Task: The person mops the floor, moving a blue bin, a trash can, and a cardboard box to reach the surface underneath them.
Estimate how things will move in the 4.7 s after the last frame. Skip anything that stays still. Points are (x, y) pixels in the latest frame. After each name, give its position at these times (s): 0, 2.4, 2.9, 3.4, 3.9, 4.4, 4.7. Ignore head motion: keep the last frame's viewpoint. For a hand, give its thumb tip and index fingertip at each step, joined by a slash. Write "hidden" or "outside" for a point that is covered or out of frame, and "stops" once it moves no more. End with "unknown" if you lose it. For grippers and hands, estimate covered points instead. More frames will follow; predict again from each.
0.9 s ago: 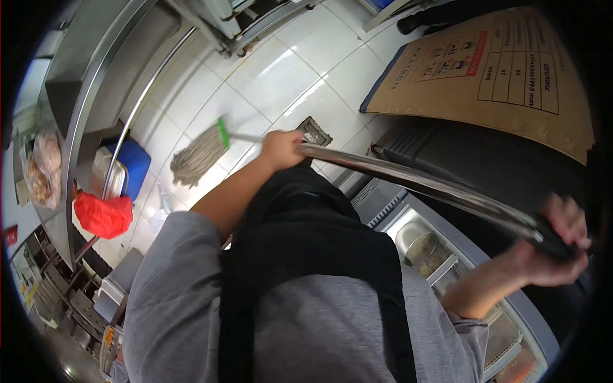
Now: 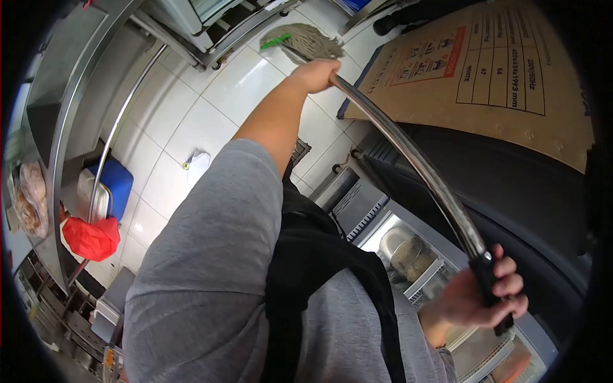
string mop with metal handle: (337, 81) hidden (283, 125) (199, 80) (168, 110) (155, 161) (177, 186)
white printed paper packet: (197, 167) hidden (198, 102) (158, 164) (53, 235) (18, 219) (25, 202)
brown paper scrap: hidden (215, 91) (211, 92) (174, 163) (55, 237) hidden hidden

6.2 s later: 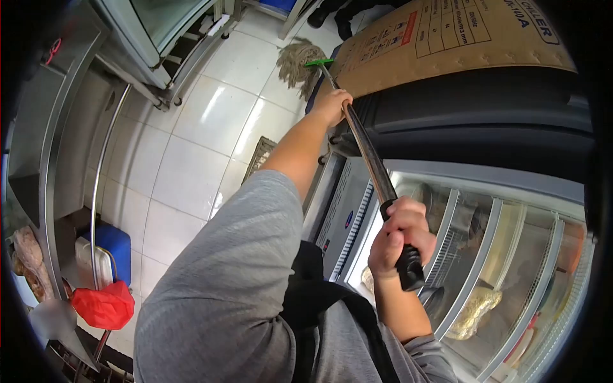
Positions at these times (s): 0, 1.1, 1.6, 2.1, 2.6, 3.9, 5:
string mop with metal handle: (349, 113) (186, 378) (287, 375) (369, 355) (328, 310) (317, 365) outside
left hand: (348, 110)/(349, 103) (190, 343)/(188, 343) (278, 318)/(272, 318) (354, 312)/(361, 303) (342, 329)/(334, 323) (307, 308)/(309, 308) (274, 356)/(273, 356)
right hand: (393, 243)/(402, 236) outside outside outside outside outside outside

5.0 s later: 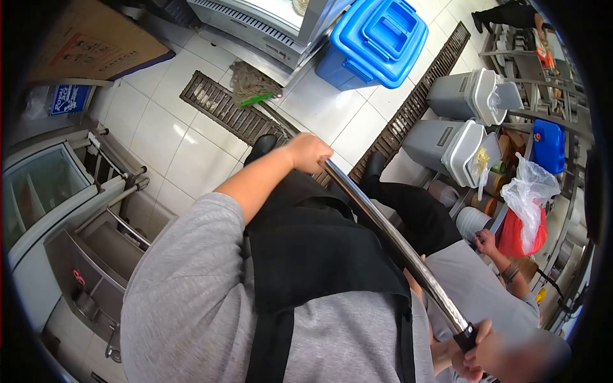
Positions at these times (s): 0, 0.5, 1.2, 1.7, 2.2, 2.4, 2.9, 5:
string mop with metal handle: (330, 168) (287, 112) (291, 132) (310, 149) (373, 253) (376, 275) (381, 206) (453, 125)
blue lidded bin: (375, 43) (375, 43) (375, 43) (375, 43) (375, 43) (375, 43) (375, 43) (402, 49)
left hand: (321, 159)/(320, 159) (287, 116)/(277, 110) (287, 143)/(285, 140) (294, 142)/(284, 133) (356, 245)/(355, 238) (355, 266)/(354, 260) (351, 189)/(350, 186) (432, 44)/(427, 37)
right hand: (477, 377)/(472, 369) (411, 317)/(415, 316) outside (416, 347)/(406, 350) outside outside outside (531, 180)/(529, 176)

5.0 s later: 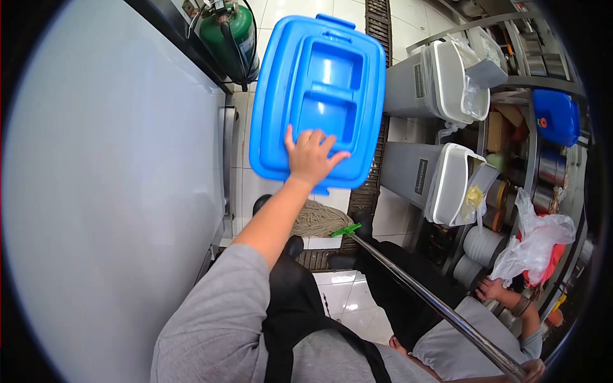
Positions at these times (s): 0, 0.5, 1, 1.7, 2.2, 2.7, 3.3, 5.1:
string mop with metal handle: (407, 279) (404, 339) (379, 381) (327, 382) outside outside outside outside
blue lidded bin: (318, 103) (334, 121) stops
left hand: (346, 155)/(333, 143) (392, 315)/(418, 288) (372, 362)/(370, 356) (323, 325)/(318, 322) (342, 326)/(343, 324) (322, 357)/(324, 351) outside (374, 377)/(377, 372)

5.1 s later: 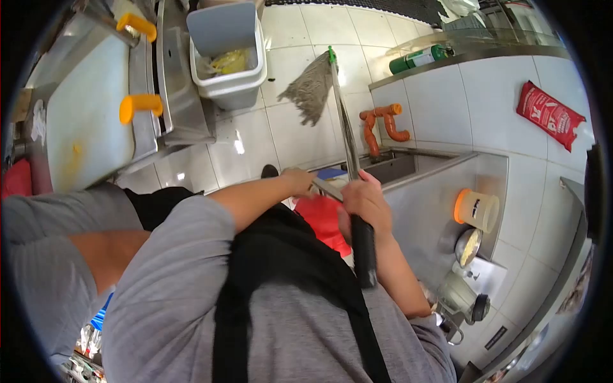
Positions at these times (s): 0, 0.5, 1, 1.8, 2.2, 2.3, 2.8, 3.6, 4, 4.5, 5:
string mop with metal handle: (345, 129) (393, 1) outside (455, 14) outside outside outside (284, 15) outside outside outside
left hand: (310, 199)/(312, 174) (299, 89)/(293, 78) (412, 24)/(420, 14) (416, 21)/(420, 22) (382, 10)/(385, 14) (383, 9)/(387, 14) outside (271, 59)/(269, 65) outside/(285, 1) (353, 5)/(354, 8) outside
right hand: (341, 207)/(347, 207) (400, 30)/(403, 20) unknown

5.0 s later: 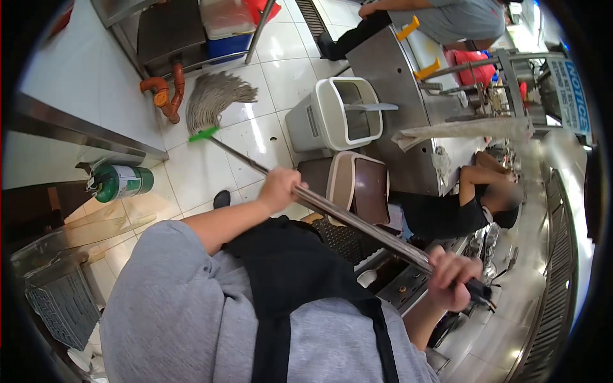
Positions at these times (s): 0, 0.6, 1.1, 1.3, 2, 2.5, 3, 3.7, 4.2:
string mop with metal handle: (303, 194) (327, 161) (338, 165) (357, 170) (224, 205) (208, 170) (170, 155) (229, 249) (312, 327)
left hand: (305, 188)/(294, 186) (294, 157)/(292, 151) (308, 155)/(308, 151) (340, 171)/(340, 160) (259, 201)/(253, 194) (288, 217)/(281, 193) (202, 148)/(194, 141) (247, 221)/(240, 217) (304, 277)/(291, 282)
right hand: (461, 291)/(459, 284) (421, 235)/(417, 238) (423, 244)/(424, 241) (445, 268)/(445, 266) unknown

